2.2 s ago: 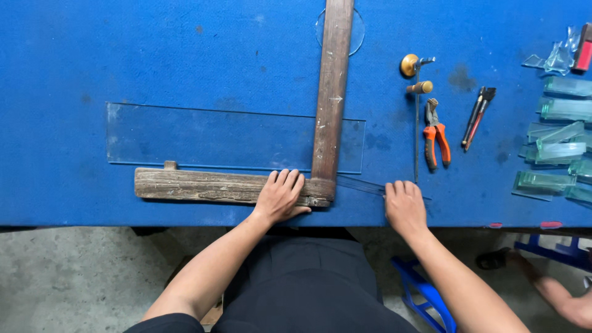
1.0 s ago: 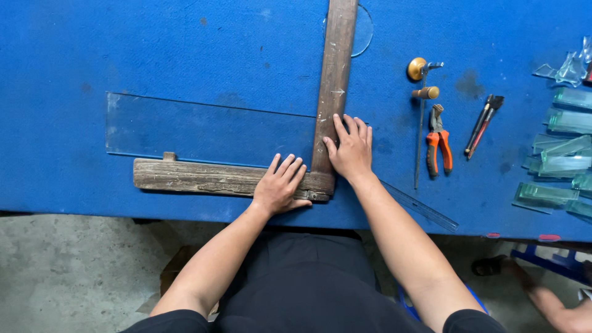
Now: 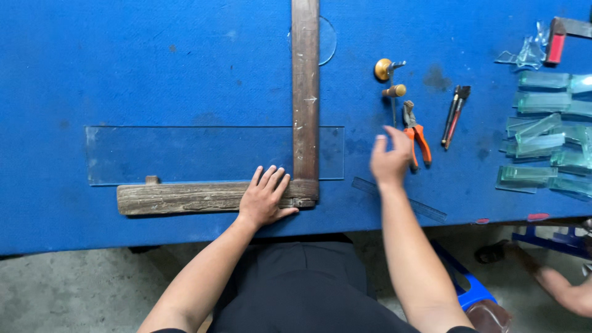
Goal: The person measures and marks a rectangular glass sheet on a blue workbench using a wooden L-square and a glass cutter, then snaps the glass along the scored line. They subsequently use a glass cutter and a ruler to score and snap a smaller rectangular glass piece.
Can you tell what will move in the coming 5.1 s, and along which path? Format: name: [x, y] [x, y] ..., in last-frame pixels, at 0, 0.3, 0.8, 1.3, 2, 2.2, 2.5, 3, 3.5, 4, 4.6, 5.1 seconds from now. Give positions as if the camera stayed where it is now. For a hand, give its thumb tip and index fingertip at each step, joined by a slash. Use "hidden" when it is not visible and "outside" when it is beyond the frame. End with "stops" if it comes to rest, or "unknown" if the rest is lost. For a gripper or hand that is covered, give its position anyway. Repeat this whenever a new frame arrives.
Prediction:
red-handled paintbrush: [458, 113] [456, 108] [429, 115] [291, 157] [283, 132] [287, 181] [428, 140] [464, 121] [461, 134] [458, 150] stops
pen-style glass cutter: [450, 116] [450, 116] [450, 116] [450, 116] [450, 116] [450, 116] [450, 116] [447, 107] [467, 108] [365, 171] [307, 171] [305, 170]
left hand: [297, 208]/[289, 176] [297, 208]/[288, 176] [290, 212]/[280, 185] [269, 209]/[260, 172] [269, 209]/[260, 172] [270, 207]/[261, 171] [272, 208]/[261, 172] [283, 214]/[273, 176] [286, 212]/[277, 181] stops
right hand: [382, 137]/[384, 127] [444, 125]/[452, 123] [415, 126]/[425, 104] [287, 156]/[287, 157] [277, 148]/[281, 147] [286, 188]/[290, 189] [433, 135]/[430, 138] [441, 119]/[450, 116] [463, 131]/[452, 115] [357, 176]/[358, 175] [302, 173]/[299, 171] [301, 174]/[297, 169]

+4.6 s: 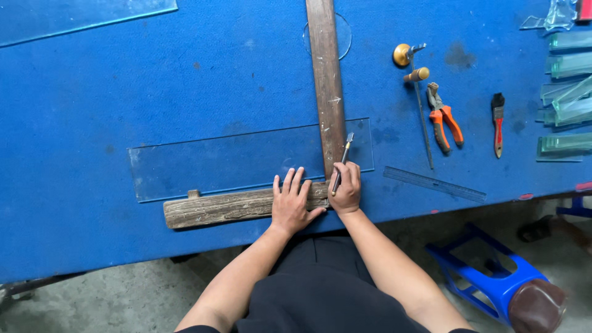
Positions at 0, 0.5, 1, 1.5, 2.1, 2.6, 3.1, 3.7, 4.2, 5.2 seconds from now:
pen-style glass cutter: [342, 164] [340, 162] [339, 162] [339, 162] [333, 168] [320, 153] [323, 148] [325, 147] stops
left hand: [322, 210]/[310, 181] [323, 208]/[311, 180] [323, 208]/[311, 181] [322, 208]/[310, 181] [305, 184]/[283, 151] [309, 192]/[299, 141] [309, 187]/[302, 141] [298, 169]/[302, 140] [298, 170]/[302, 140] unknown
right hand: [338, 167]/[335, 164] [337, 167]/[332, 163] [336, 168]/[331, 163] [332, 167]/[331, 164] [335, 173]/[333, 156] [313, 143]/[317, 136] [315, 134]/[317, 131] [318, 132]/[318, 132] stops

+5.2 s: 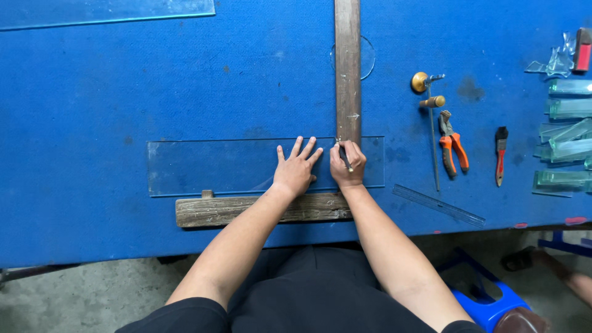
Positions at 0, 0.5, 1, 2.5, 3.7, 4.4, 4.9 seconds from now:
wooden L-square: [349, 134] [349, 134] [349, 134] [217, 148] [160, 141] stops
red-handled paintbrush: [500, 155] [500, 155] [500, 155] [500, 155] [502, 154] [441, 196] [336, 216]
pen-style glass cutter: [345, 157] [347, 147] [348, 184] [415, 174] [487, 172] stops
right hand: [339, 143]/[338, 147] [339, 137]/[340, 141] [339, 174]/[338, 179] [403, 189]/[400, 174] [494, 173]/[496, 168] [438, 200]/[430, 187] [332, 202]/[338, 207]

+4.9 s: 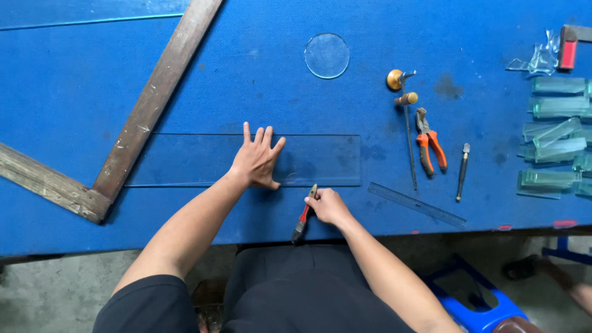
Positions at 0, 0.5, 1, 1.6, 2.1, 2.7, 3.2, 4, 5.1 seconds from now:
long rectangular glass sheet: [233, 160] [230, 159] [230, 156] [228, 154] [209, 152] [198, 153] [195, 156] [141, 160] [133, 157]
small square glass piece: hidden hidden hidden hidden [328, 151] [330, 150] [337, 149] [346, 143] [322, 138]
red-handled paintbrush: [305, 213] [310, 201] [311, 199] [310, 206] [310, 206] [310, 206] [310, 206] [310, 206] [309, 200]
left hand: [275, 187]/[283, 139] [276, 182]/[280, 134] [276, 183]/[280, 136] [287, 161]/[260, 124] [287, 161]/[261, 126] [268, 184]/[277, 126] [267, 184]/[282, 129] [199, 186]/[210, 132] [321, 170]/[327, 113]
right hand: [304, 200]/[312, 205] [306, 198]/[314, 186] [305, 195]/[313, 185] [328, 141]/[338, 122] [319, 147]/[334, 122] [324, 179]/[315, 129] [335, 179]/[322, 127] [314, 172]/[322, 135] [301, 207]/[313, 192]

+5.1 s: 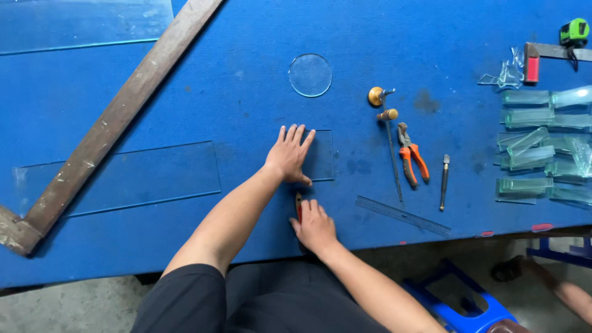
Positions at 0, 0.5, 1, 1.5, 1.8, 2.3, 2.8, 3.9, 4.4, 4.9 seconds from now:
small square glass piece: [310, 155] [302, 187] stops
red-handled paintbrush: [300, 216] [367, 193] [356, 171] stops
brass compass circle cutter: [387, 116] [387, 116] [384, 116] [379, 129] [328, 181] [319, 199] stops
left hand: [310, 187]/[314, 131] [297, 215]/[309, 164] [293, 232]/[279, 214] [270, 207]/[260, 190] [269, 187]/[269, 175] [269, 196]/[267, 183] [271, 195]/[268, 182] [294, 199]/[294, 182] [298, 200]/[298, 186] [297, 200]/[298, 186]
right hand: [292, 223]/[303, 208] [365, 187]/[364, 180] [374, 118]/[394, 101] [371, 132]/[378, 121] [329, 190]/[325, 180] [319, 206]/[317, 199] [315, 208]/[315, 201] [317, 208]/[316, 201] [317, 208]/[316, 201] [318, 201]/[317, 192]

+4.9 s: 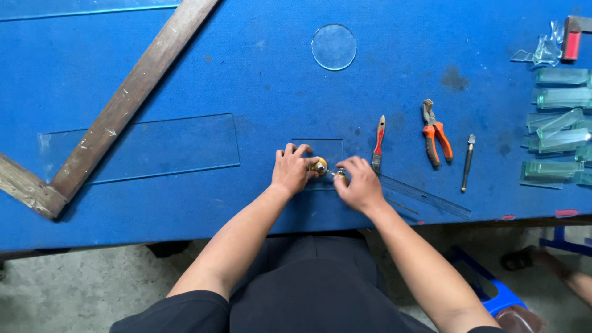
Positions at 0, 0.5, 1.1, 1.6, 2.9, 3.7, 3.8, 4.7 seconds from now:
left hand: [315, 176]/[317, 162] [315, 176]/[316, 162] [314, 175]/[315, 161] [314, 175]/[315, 161] [315, 175]/[316, 161] [315, 176]/[316, 162] [314, 174]/[316, 161] [306, 196]/[295, 175]
right hand: [338, 177]/[338, 168] [321, 169]/[322, 166] [322, 164]/[321, 165] [323, 162]/[323, 164] [323, 162]/[322, 163] [325, 161]/[332, 146] [328, 162]/[338, 141] [366, 206]/[364, 200]

